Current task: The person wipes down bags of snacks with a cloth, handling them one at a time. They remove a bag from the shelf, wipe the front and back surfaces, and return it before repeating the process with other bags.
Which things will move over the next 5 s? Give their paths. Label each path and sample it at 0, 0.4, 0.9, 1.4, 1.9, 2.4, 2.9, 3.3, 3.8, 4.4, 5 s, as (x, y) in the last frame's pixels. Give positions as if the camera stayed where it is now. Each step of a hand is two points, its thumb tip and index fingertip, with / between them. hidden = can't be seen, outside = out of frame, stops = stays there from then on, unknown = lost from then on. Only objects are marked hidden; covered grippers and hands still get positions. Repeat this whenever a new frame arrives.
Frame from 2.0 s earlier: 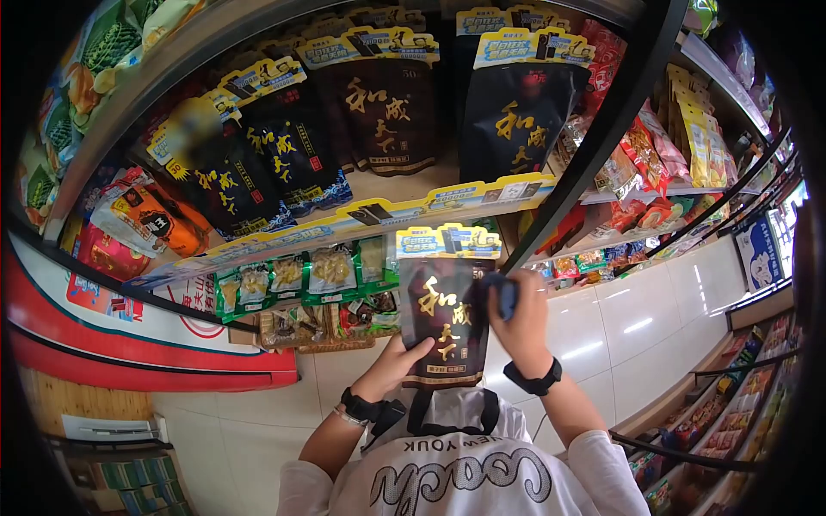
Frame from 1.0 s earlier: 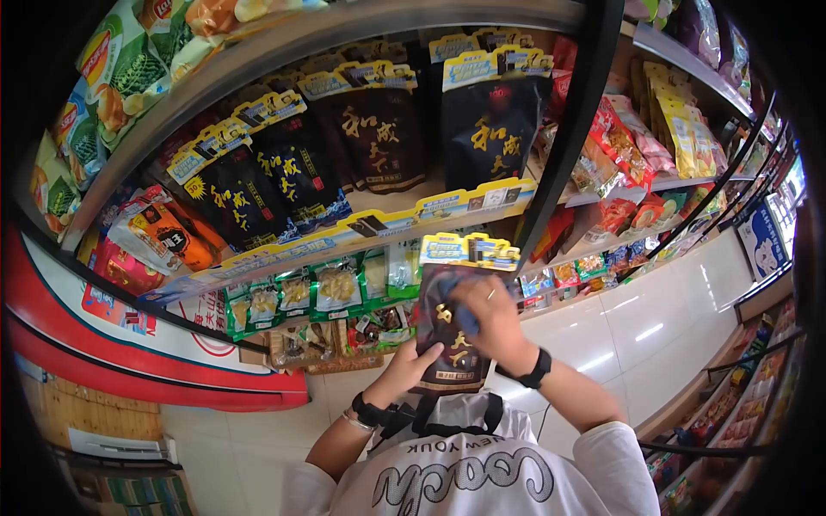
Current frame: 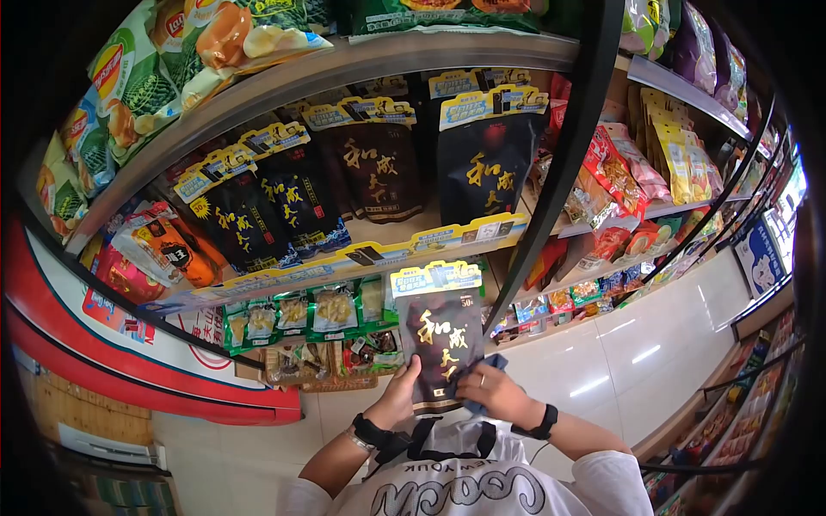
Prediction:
dark red-brown snack bag with gold lettering: (439, 335) (448, 333) (446, 344) (451, 341) (463, 337) (444, 328) (441, 325) (443, 329) (440, 339) (426, 322) (432, 335)
blue cloth: (480, 382) (455, 375) (467, 338) (507, 354) (512, 358) (451, 377) (462, 376) (451, 376) (461, 355) (466, 385) (470, 388)
left hand: (418, 354)/(437, 350) (421, 357)/(436, 356) (424, 360)/(441, 359) (423, 359)/(437, 356) (432, 357)/(436, 350) (442, 351)/(460, 346) (418, 338)/(444, 336) (425, 345)/(438, 336) (418, 337)/(441, 334) (395, 323)/(426, 319) (399, 336)/(430, 333)
right hand: (472, 401)/(458, 394) (453, 384)/(437, 377) (463, 343)/(457, 325) (489, 347)/(497, 334) (491, 345)/(501, 337) (448, 382)/(441, 359) (463, 390)/(448, 375) (454, 375)/(440, 353) (456, 359)/(453, 340) (458, 409)/(443, 399) (471, 399)/(458, 388)

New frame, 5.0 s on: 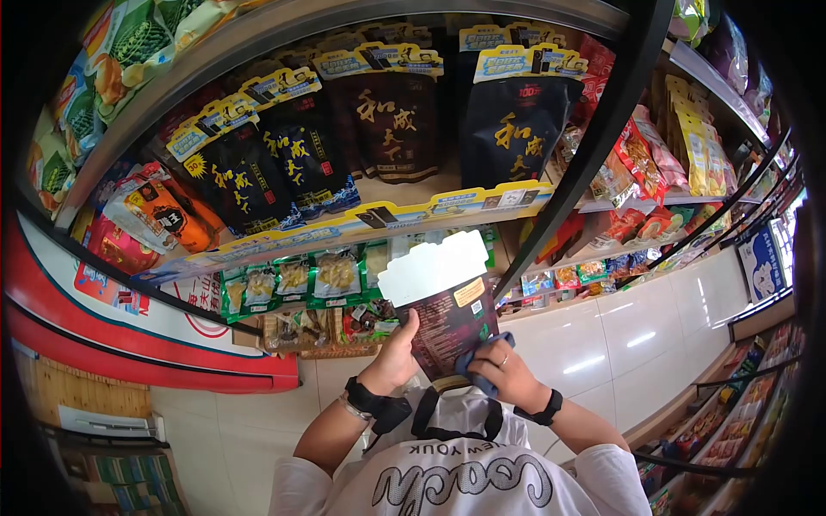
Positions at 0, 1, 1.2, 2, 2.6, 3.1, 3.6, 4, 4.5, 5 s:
blue cloth: (483, 366) (462, 356) (502, 358) (473, 328) (478, 310) (468, 338) (481, 313) (480, 321) (459, 334) (458, 354)
left hand: (412, 307)/(444, 305) (437, 303)/(450, 294) (430, 316)/(430, 302) (426, 321)/(448, 320) (439, 323)/(460, 321) (431, 318)/(453, 317) (431, 338)/(443, 317) (406, 336)/(434, 322) (401, 325)/(442, 320) (421, 312)/(455, 312)
right hand: (483, 377)/(471, 366) (454, 364)/(459, 344) (483, 357)/(490, 345) (466, 337)/(471, 306) (480, 317)/(473, 293) (467, 367)/(448, 349) (474, 352)/(455, 323) (477, 348)/(460, 323) (460, 366)/(436, 343) (454, 397)/(432, 382)

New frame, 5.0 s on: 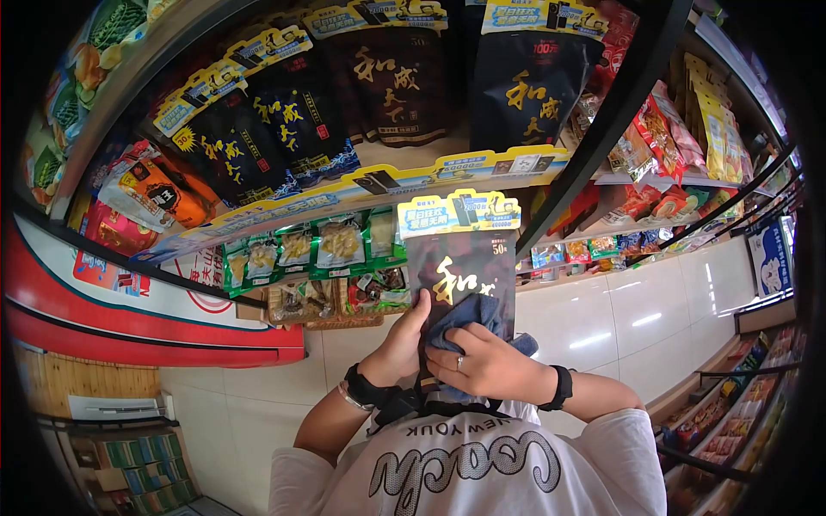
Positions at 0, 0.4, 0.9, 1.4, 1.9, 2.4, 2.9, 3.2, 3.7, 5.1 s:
dark red-brown snack bag with gold lettering: (461, 286) (440, 269) (393, 179) (362, 74) (385, 97) (394, 98) (392, 91) stops
blue cloth: (463, 333) (516, 303) (513, 233) (470, 90) (463, 120) (465, 130) (342, 163) (270, 167) (264, 173) (245, 159)
black snack bag with yellow lettering and blue base: (223, 143) (223, 143) (223, 143) (223, 143) (223, 143) (223, 143) (223, 143) (223, 143) (218, 145) (208, 153)
left hand: (424, 286)/(462, 287) (396, 288)/(417, 269) (347, 219)/(350, 195) (309, 99)/(314, 101) (349, 114)/(348, 131) (359, 115)/(358, 110) (271, 134)/(266, 117) (199, 162)/(182, 155) (208, 175)/(184, 160) (204, 178)/(189, 168)
right hand: (458, 379)/(435, 363) (498, 307)/(508, 274) (481, 215)/(498, 195) (453, 85)/(464, 55) (457, 121)/(469, 99) (451, 130)/(475, 117) (331, 162)/(334, 137) (255, 163)/(261, 135) (246, 161)/(257, 125) (228, 154)/(237, 133)

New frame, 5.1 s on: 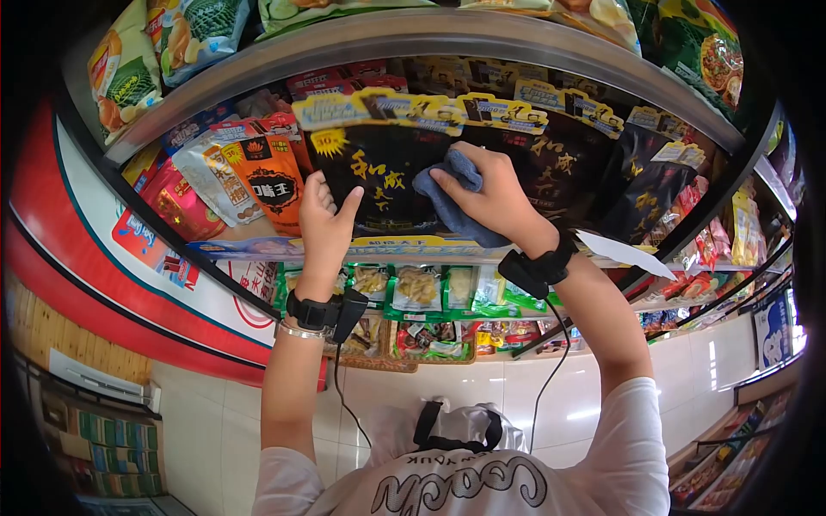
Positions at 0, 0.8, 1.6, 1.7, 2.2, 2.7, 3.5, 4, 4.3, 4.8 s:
dark red-brown snack bag with gold lettering: (617, 255) (615, 215) (574, 176) stops
blue cloth: (452, 191) (437, 183) hidden hidden hidden (466, 187) (500, 269) (479, 367) (482, 344) (469, 362)
black snack bag with yellow lettering and blue base: (381, 164) (388, 166) (387, 170) (384, 171) (357, 160) (376, 142) (330, 233) (433, 341) (452, 350) (471, 344)
left hand: (359, 188)/(330, 169) (582, 207)/(582, 187) (564, 129)/(552, 101) (562, 132)/(552, 102) (557, 124)/(546, 82) (343, 227)/(286, 206) (375, 320)/(360, 295) (453, 377)/(449, 357) (462, 379)/(459, 362) (480, 390)/(477, 370)
right hand: (435, 179)/(446, 161) (441, 168)/(460, 149) (437, 184)/(436, 159) (434, 190)/(434, 165) (442, 180)/(443, 173) (457, 153)/(468, 156) (483, 262)/(478, 234) (474, 378)/(470, 353) (478, 349)/(474, 327) (476, 366)/(461, 351)

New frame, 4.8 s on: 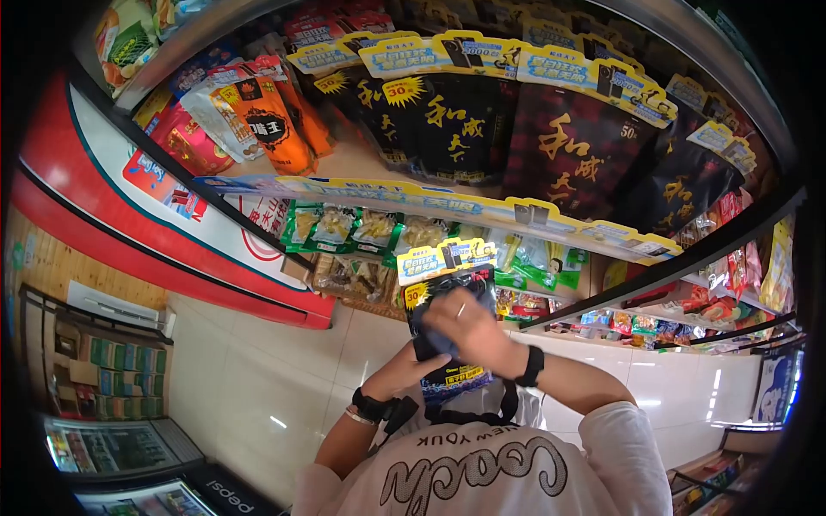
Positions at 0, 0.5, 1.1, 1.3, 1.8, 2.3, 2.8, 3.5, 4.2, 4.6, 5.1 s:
blue cloth: (436, 329) (440, 353) (474, 325) (478, 329) (453, 348) (444, 323) (438, 329) (457, 354) (472, 328) (446, 344) (443, 355)
black snack bag with yellow lettering and blue base: (449, 310) (458, 315) (446, 320) (443, 321) (442, 312) (442, 315) (442, 310) (429, 303) (434, 310) (420, 298) (407, 292)
left hand: (449, 362)/(452, 339) (453, 360)/(454, 341) (449, 363)/(450, 334) (445, 362)/(445, 330) (417, 327)/(439, 323) (413, 321)/(445, 318) (413, 318)/(446, 314) (396, 312)/(437, 308) (399, 312)/(439, 305) (387, 307)/(430, 299) (376, 304)/(419, 293)
right hand: (446, 335)/(428, 315) (448, 361)/(426, 339) (474, 338)/(462, 315) (481, 331)/(468, 312) (455, 359)/(436, 339) (444, 337)/(433, 306) (448, 339)/(429, 319) (460, 378)/(438, 365) (469, 332)/(455, 312) (448, 361)/(426, 340) (447, 380)/(422, 371)

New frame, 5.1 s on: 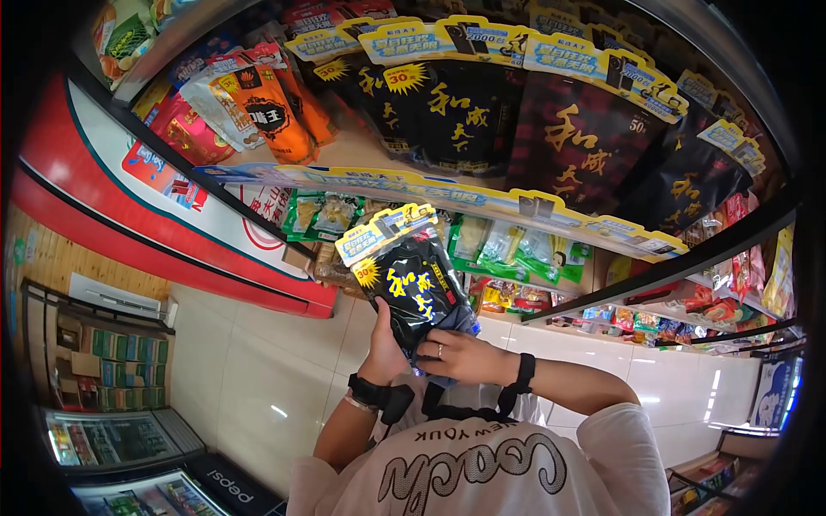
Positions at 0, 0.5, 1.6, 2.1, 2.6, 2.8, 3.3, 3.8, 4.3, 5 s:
blue cloth: (444, 348) (477, 285) (447, 320) (444, 310) (445, 340) (447, 321) (478, 302) (464, 340) (495, 318) (486, 296)
black snack bag with yellow lettering and blue base: (408, 284) (421, 301) (421, 297) (430, 302) (444, 302) (448, 311) (435, 312) (436, 307) (430, 307) (432, 299)
left hand: (376, 295)/(420, 285) (387, 307)/(423, 301) (404, 305)/(435, 300) (406, 299)/(440, 296) (410, 298)/(447, 296) (410, 297)/(450, 295) (396, 298)/(442, 297) (391, 299)/(442, 298) (380, 295)/(427, 289) (432, 331)/(435, 313)
right hand: (447, 373)/(422, 365) (470, 281)/(462, 261) (444, 319)/(431, 303) (445, 316)/(432, 293) (447, 345)/(426, 328) (454, 333)/(435, 310) (480, 308)/(470, 286) (464, 352)/(445, 334) (476, 310)/(485, 295) (475, 298)/(495, 269)

